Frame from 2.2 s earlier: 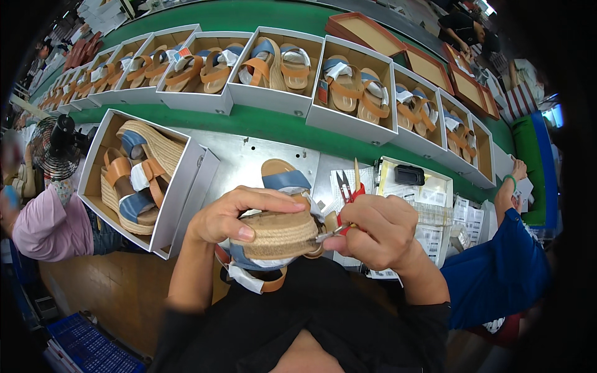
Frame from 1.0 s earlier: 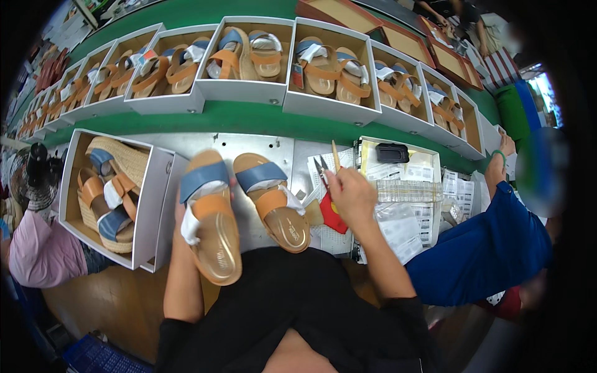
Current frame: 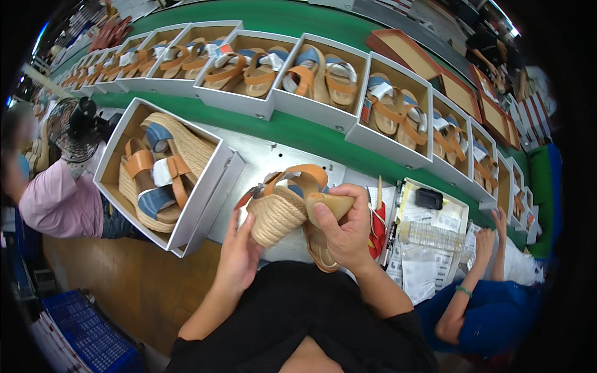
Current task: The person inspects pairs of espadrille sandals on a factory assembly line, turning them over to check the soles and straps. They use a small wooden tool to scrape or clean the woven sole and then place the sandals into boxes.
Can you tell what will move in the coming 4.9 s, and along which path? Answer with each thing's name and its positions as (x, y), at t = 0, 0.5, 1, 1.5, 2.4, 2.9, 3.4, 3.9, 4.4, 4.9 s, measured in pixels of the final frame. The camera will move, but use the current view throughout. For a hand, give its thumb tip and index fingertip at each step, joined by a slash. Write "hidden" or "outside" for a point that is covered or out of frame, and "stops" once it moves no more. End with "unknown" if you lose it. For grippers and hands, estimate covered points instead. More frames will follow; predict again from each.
blue and tan wedge sandal with hang tag: (280, 205) (288, 206) (295, 216) (289, 218) (276, 212) (276, 202) (278, 186) (468, 157) (515, 190) (511, 191)
blue and tan wedge sandal: (319, 241) (319, 241) (319, 241) (319, 241) (319, 241) (319, 241) (312, 219) (488, 179) (524, 195) (521, 192)
small tan wedge-shaped scraper: (329, 205) (317, 222) (319, 220) (306, 195) (291, 191) (356, 221) (375, 225) stops
left hand: (250, 215)/(256, 203) (296, 231)/(284, 192) (300, 245)/(299, 212) (304, 251)/(304, 219) (293, 240)/(283, 208) (278, 225)/(251, 193) (282, 222)/(276, 212) (328, 216)/(333, 190) (307, 214)/(306, 193) (330, 214)/(325, 192)
right hand: (315, 209)/(331, 191) (316, 221)/(326, 210) (318, 221)/(326, 211) (309, 196)/(317, 183) (284, 190)/(290, 179) (359, 219)/(367, 208) (322, 205)/(308, 206) (485, 184)/(482, 176) (528, 197)/(531, 199) (479, 164)/(479, 165)

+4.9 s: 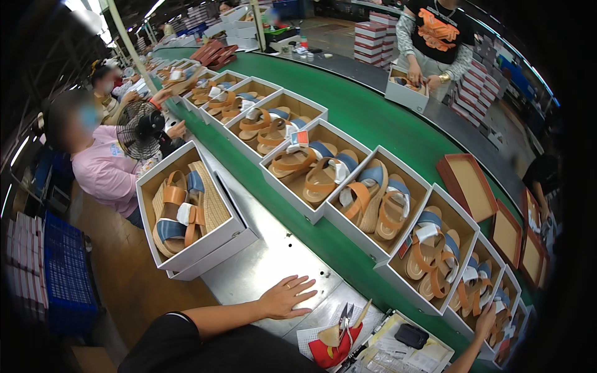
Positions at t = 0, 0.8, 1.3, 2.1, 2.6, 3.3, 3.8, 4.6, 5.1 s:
blue and tan wedge sandal with hang tag: (495, 315) (476, 294) (496, 302) (292, 287) (289, 282) (296, 285) (285, 293) (286, 282) (281, 276)
blue and tan wedge sandal: (503, 322) (491, 302) (512, 290) (317, 307) (317, 307) (326, 310) (337, 335) (328, 334) (428, 314)
left hand: (309, 311)/(316, 291) (310, 314)/(316, 297) (320, 314)/(325, 297) (264, 281)/(281, 276) (265, 308)/(269, 284) (281, 303)/(285, 290) (261, 296)/(297, 310) (271, 298)/(273, 272) (257, 281)/(266, 275)
right hand: (489, 304)/(489, 304) (487, 300)/(488, 306) (509, 309)/(505, 312) (323, 334)/(333, 324) (363, 336)/(374, 327) (313, 327)/(321, 318) (317, 352)/(325, 331) (322, 361)/(332, 337) (413, 330)/(433, 316)

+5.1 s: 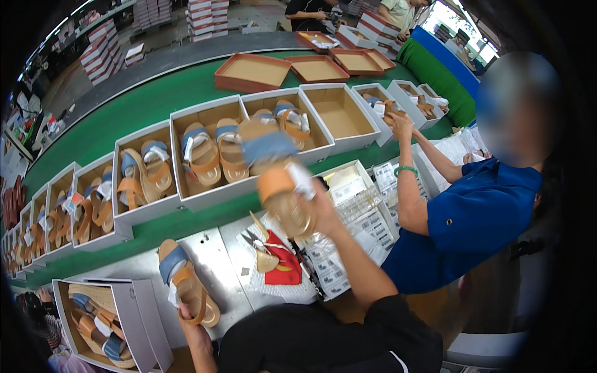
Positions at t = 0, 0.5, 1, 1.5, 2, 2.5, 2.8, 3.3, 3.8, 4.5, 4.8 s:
blue and tan wedge sandal with hang tag: (188, 283) (184, 282) (193, 250) (356, 97) (344, 120) (297, 43) (180, 54) (200, 40) (220, 24) stops
blue and tan wedge sandal: (278, 177) (354, 110) (360, 113) (360, 113) (360, 113) (308, 37) (187, 52) (208, 38) (233, 24) stops
blue and tan wedge sandal with hang tag: (266, 124) (266, 124) (266, 124) (266, 124) (266, 124) (266, 124) (266, 124) (266, 124) (266, 124) (249, 140) (185, 271)
blue and tan wedge sandal: (293, 123) (293, 123) (293, 123) (293, 123) (293, 123) (293, 123) (293, 123) (293, 123) (293, 123) (294, 120) (213, 243)
open white shoebox: (340, 117) (340, 117) (340, 117) (340, 117) (356, 122) (314, 50) (192, 66) (231, 43) (244, 37) stops
left hand: (180, 304)/(184, 293) (178, 288)/(179, 281) (158, 246)/(179, 231) (230, 267)/(214, 248) (233, 273)/(220, 259) (237, 272)/(223, 257) (235, 272)/(220, 256) (236, 283)/(227, 268) (228, 277)/(213, 260) (220, 277)/(207, 259) (211, 314)/(191, 287)
right hand: (292, 197)/(294, 173) (360, 116)/(367, 105) (264, 214)/(248, 172) (365, 100)/(377, 104) (368, 138)/(365, 146) (328, 72)/(324, 74) (209, 73)/(204, 77) (215, 36)/(230, 37) (300, 94)/(316, 104) (288, 133)/(289, 136) (206, 273)/(213, 268)

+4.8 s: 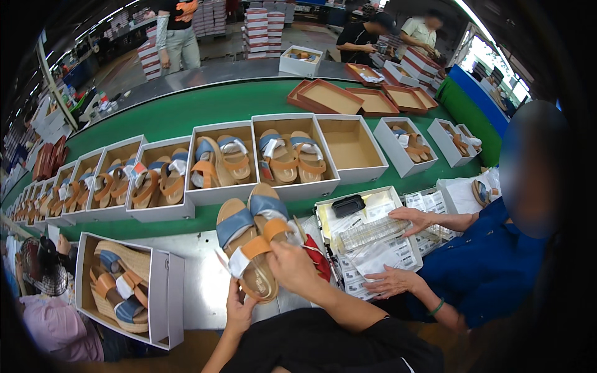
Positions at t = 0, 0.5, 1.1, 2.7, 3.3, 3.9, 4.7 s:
blue and tan wedge sandal with hang tag: (244, 250) (226, 269) (221, 270) (213, 280) (212, 279) (206, 273) (196, 288)
blue and tan wedge sandal: (276, 228) (257, 267) (270, 255) (272, 264) (268, 262) (267, 259) (222, 277)
small tan wedge-shaped scraper: (305, 262) (305, 262) hidden hidden hidden hidden (283, 262)
left hand: (259, 294)/(242, 268) (235, 289)/(226, 278) (230, 298)/(209, 278) (201, 305)/(225, 289) (202, 301)/(224, 287) (198, 292)/(207, 281) (197, 306)/(192, 283)
right hand: (267, 252)/(272, 249) (291, 298)/(286, 264) (285, 283)/(288, 255) (293, 269)/(263, 272) (297, 271)/(268, 273) (288, 268)/(260, 269) (284, 270)/(284, 251)

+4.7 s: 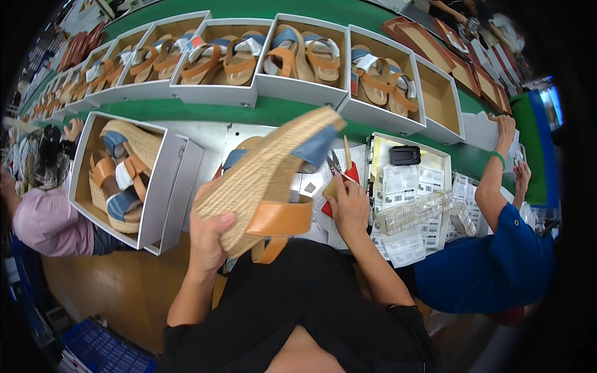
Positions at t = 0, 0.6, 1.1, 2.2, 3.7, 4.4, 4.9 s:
blue and tan wedge sandal with hang tag: (238, 159) (238, 159) (238, 159) (238, 159) (238, 159) (238, 159) (271, 194)
blue and tan wedge sandal: (269, 185) (288, 203) (298, 222) (305, 233) (297, 177) (319, 150) (343, 157)
small tan wedge-shaped scraper: (331, 189) (324, 233) (322, 245) (334, 261) (312, 215) stops
left hand: (225, 216)/(224, 182) (263, 251)/(245, 201) (273, 265)/(262, 216) (276, 270)/(269, 221) (268, 240)/(236, 198) (182, 181)/(189, 178) (229, 189)/(236, 182)
right hand: (330, 198)/(338, 177) (321, 233)/(321, 225) (324, 248)/(321, 241) (328, 261)/(323, 252) (323, 192)/(309, 178) (337, 175)/(350, 136) (361, 172)/(377, 145)

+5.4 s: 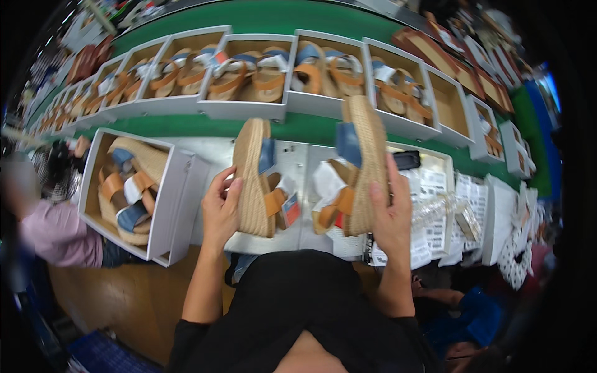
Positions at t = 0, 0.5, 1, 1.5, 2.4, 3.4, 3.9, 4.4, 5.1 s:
blue and tan wedge sandal with hang tag: (258, 179) (251, 179) (270, 155) (261, 178) (224, 194) (194, 216) (220, 245) (213, 245) (170, 180)
blue and tan wedge sandal: (356, 168) (361, 156) (335, 153) (333, 171) (331, 183) (278, 166) stops
left hand: (239, 182)/(237, 169) (262, 179)/(237, 158) (261, 181)/(281, 166) (257, 194)/(283, 178) (249, 208)/(233, 169) (251, 226)/(232, 188) (261, 242)/(256, 198) (254, 240)/(256, 198) (198, 203)/(191, 185)
right hand: (372, 185)/(387, 156) (378, 177)/(392, 150) (362, 180)/(346, 161) (355, 196)/(326, 176) (338, 195)/(353, 161) (254, 221)/(258, 152) (266, 228)/(266, 165) (253, 226)/(257, 174) (326, 229)/(333, 219)

